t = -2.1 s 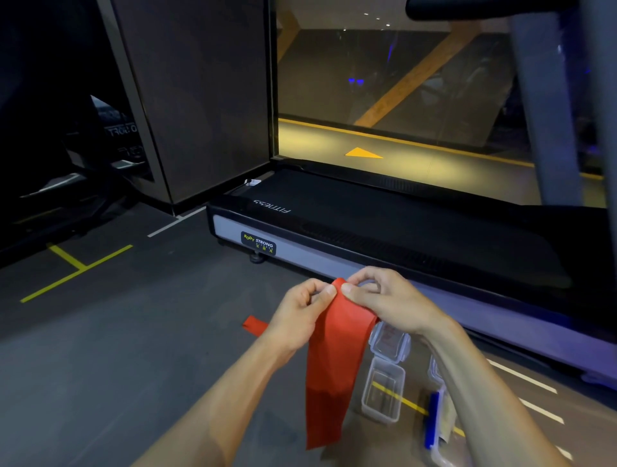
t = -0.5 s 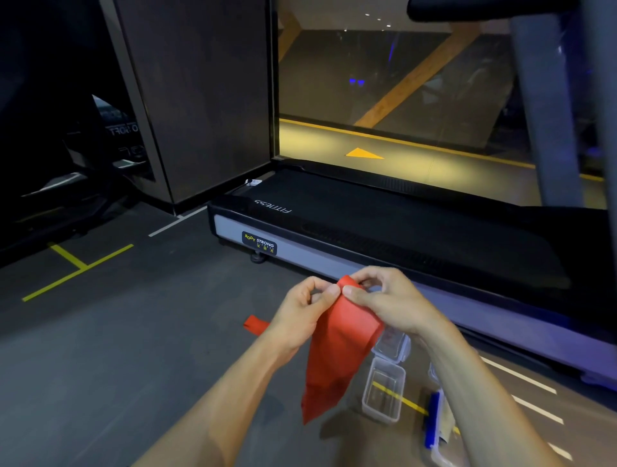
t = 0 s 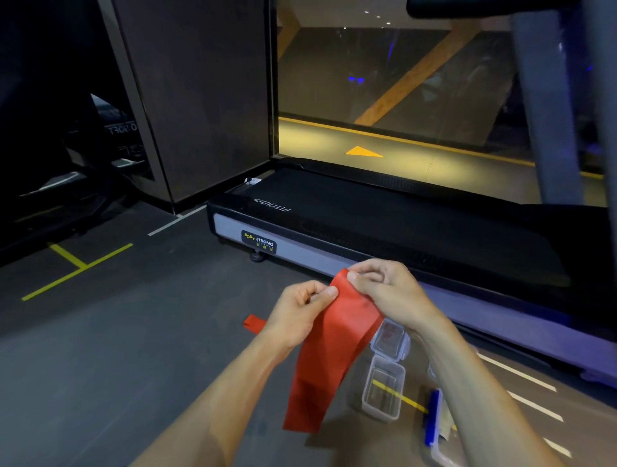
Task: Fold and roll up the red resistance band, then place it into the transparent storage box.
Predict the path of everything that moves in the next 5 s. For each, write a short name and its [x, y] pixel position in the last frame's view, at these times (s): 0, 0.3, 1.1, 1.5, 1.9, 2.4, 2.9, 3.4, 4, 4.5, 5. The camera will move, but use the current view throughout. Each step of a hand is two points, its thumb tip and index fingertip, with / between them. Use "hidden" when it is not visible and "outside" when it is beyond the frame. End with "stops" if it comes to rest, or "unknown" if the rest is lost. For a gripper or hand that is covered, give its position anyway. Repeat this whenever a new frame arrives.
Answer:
wide red resistance band: [331, 342] [334, 336] [338, 339] [333, 339] [332, 340] [336, 337] [338, 341] [328, 337] [338, 333] [328, 340] [340, 321]
left hand: [336, 289]/[335, 304] [338, 284]/[341, 287] [339, 286]/[336, 300] [336, 285]/[327, 306] [339, 284]/[338, 300] [337, 291]/[331, 304] [344, 296]/[339, 311] [338, 290]/[335, 301] [338, 288]/[334, 305] [335, 284]/[328, 304] [335, 285]/[342, 296]
right hand: [348, 273]/[345, 275] [349, 265]/[350, 288] [345, 272]/[348, 273] [345, 271]/[361, 297] [342, 281]/[340, 284] [348, 273]/[348, 291] [346, 270]/[344, 282] [341, 271]/[339, 283] [346, 268]/[347, 273] [335, 278]/[337, 281] [342, 268]/[345, 266]

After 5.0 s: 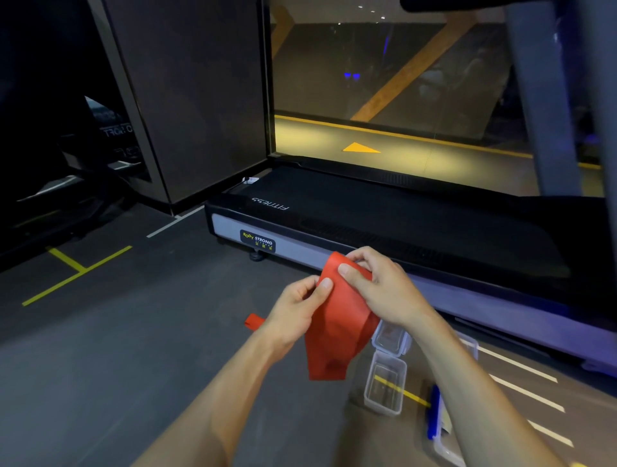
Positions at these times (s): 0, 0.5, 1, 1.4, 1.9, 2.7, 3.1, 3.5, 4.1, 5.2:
wide red resistance band: [339, 318] [328, 335] [325, 340] [338, 330] [324, 337] [330, 333] [336, 332] [331, 333] [336, 324] [337, 326]
left hand: [333, 282]/[341, 293] [335, 283]/[332, 300] [335, 282]/[320, 309] [332, 283]/[336, 307] [334, 275]/[322, 306] [333, 288]/[339, 293] [335, 288]/[344, 289] [335, 285]/[333, 294] [333, 281]/[333, 286] [334, 282]/[321, 303]
right hand: [340, 264]/[343, 263] [343, 262]/[353, 289] [331, 280]/[334, 281] [340, 265]/[344, 272] [346, 259]/[346, 282] [339, 268]/[341, 286] [343, 266]/[345, 286] [334, 282]/[335, 291] [344, 270]/[343, 283] [345, 277]/[347, 296]

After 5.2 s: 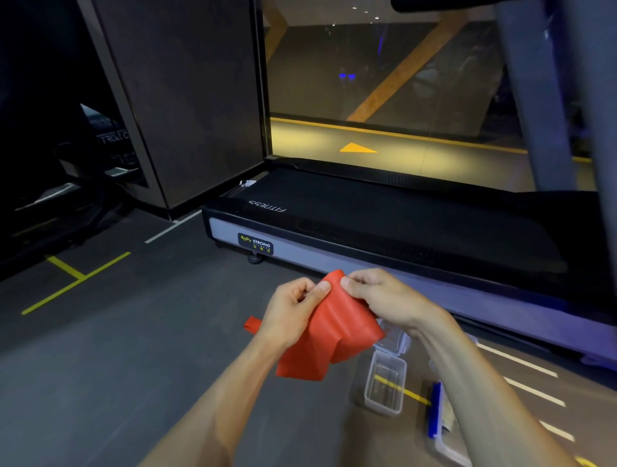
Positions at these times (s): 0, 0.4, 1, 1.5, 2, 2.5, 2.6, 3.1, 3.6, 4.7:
wide red resistance band: [332, 326] [341, 330] [335, 330] [337, 322] [334, 323] [339, 309] [341, 310] [336, 314] [351, 294] [343, 294]
left hand: [328, 283]/[315, 304] [335, 297]/[329, 309] [335, 292]/[322, 309] [332, 298]/[328, 308] [336, 291]/[319, 309] [332, 294]/[328, 306] [333, 295]/[327, 308] [334, 294]/[319, 309] [319, 298]/[325, 309] [319, 293]/[318, 308]
right hand: [338, 277]/[340, 297] [335, 276]/[340, 290] [328, 286]/[335, 295] [339, 284]/[339, 279] [330, 285]/[329, 285] [340, 277]/[341, 262] [342, 277]/[342, 263] [333, 278]/[333, 288] [358, 260]/[354, 267] [345, 249]/[332, 277]

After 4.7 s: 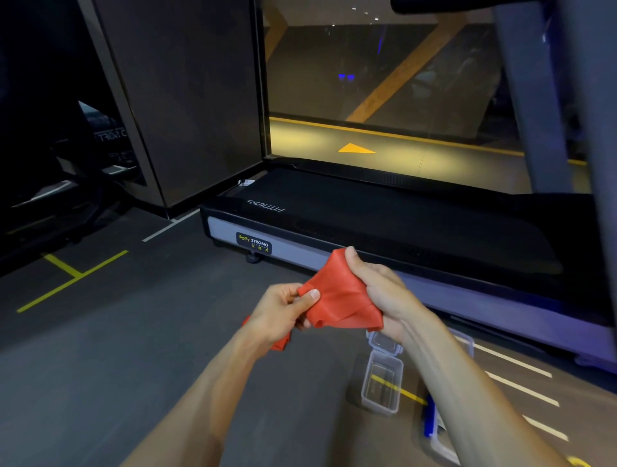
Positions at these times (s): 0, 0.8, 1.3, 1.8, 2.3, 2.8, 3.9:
wide red resistance band: [341, 294] [348, 289] [343, 290] [340, 297] [347, 282] [361, 284] [419, 303]
left hand: [318, 293]/[316, 308] [319, 292]/[319, 305] [322, 287]/[320, 300] [325, 290]/[326, 299] [324, 269]/[326, 283] [343, 267]/[333, 285] [391, 291]/[396, 278]
right hand: [344, 249]/[330, 277] [345, 264]/[368, 255] [351, 253]/[345, 271] [332, 262]/[327, 282] [354, 246]/[337, 263] [372, 253]/[356, 272] [411, 275]/[399, 281]

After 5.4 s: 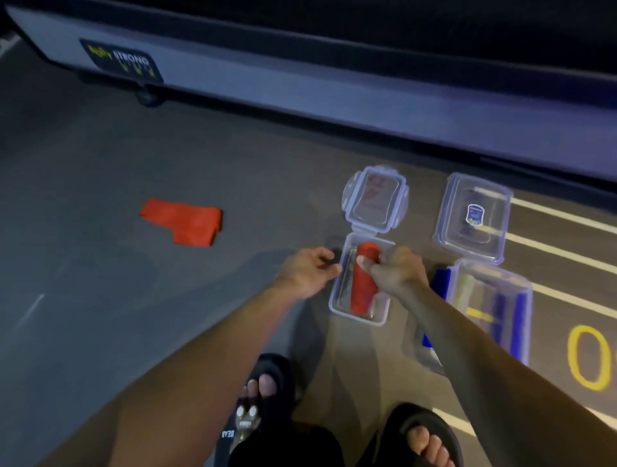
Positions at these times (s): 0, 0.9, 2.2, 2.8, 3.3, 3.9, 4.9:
wide red resistance band: [364, 279] [357, 268] stops
narrow red loop resistance band: [186, 221] [186, 221] [186, 221] [271, 250] [300, 275] [123, 195] [94, 184]
left hand: [340, 267]/[335, 261] [343, 281]/[351, 270] [229, 256]/[223, 234] [249, 246]/[251, 243] unknown
right hand: [357, 254]/[371, 268] [359, 264]/[364, 270] [306, 257]/[294, 247] [324, 273]/[314, 256] unknown

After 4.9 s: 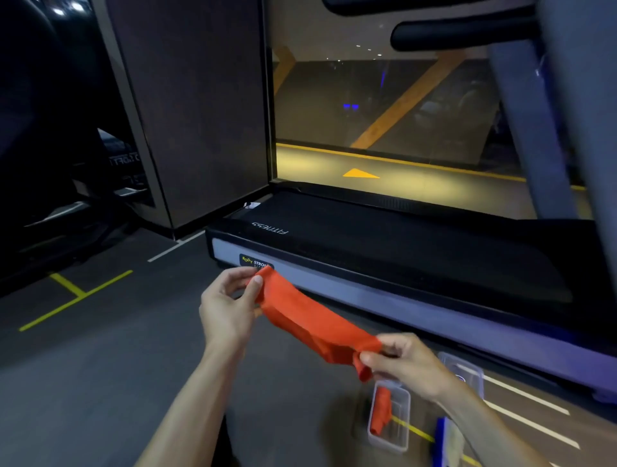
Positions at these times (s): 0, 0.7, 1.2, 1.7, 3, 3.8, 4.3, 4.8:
narrow red loop resistance band: [313, 324] [297, 343] [308, 365] [295, 336] [295, 313] [298, 323] [277, 348] [278, 368]
left hand: [257, 278]/[256, 273] [245, 294]/[244, 284] [308, 340]/[321, 327] [280, 311]/[285, 310] [206, 275]/[201, 264] [216, 283]/[222, 276] [235, 287]/[246, 277] [283, 319]/[282, 317]
right hand: [360, 360]/[358, 361] [344, 346]/[344, 344] [314, 338]/[310, 340] [309, 372]/[316, 342] [354, 307]/[339, 320] [363, 339]/[363, 345] [344, 376]/[346, 372] [288, 329]/[288, 321]

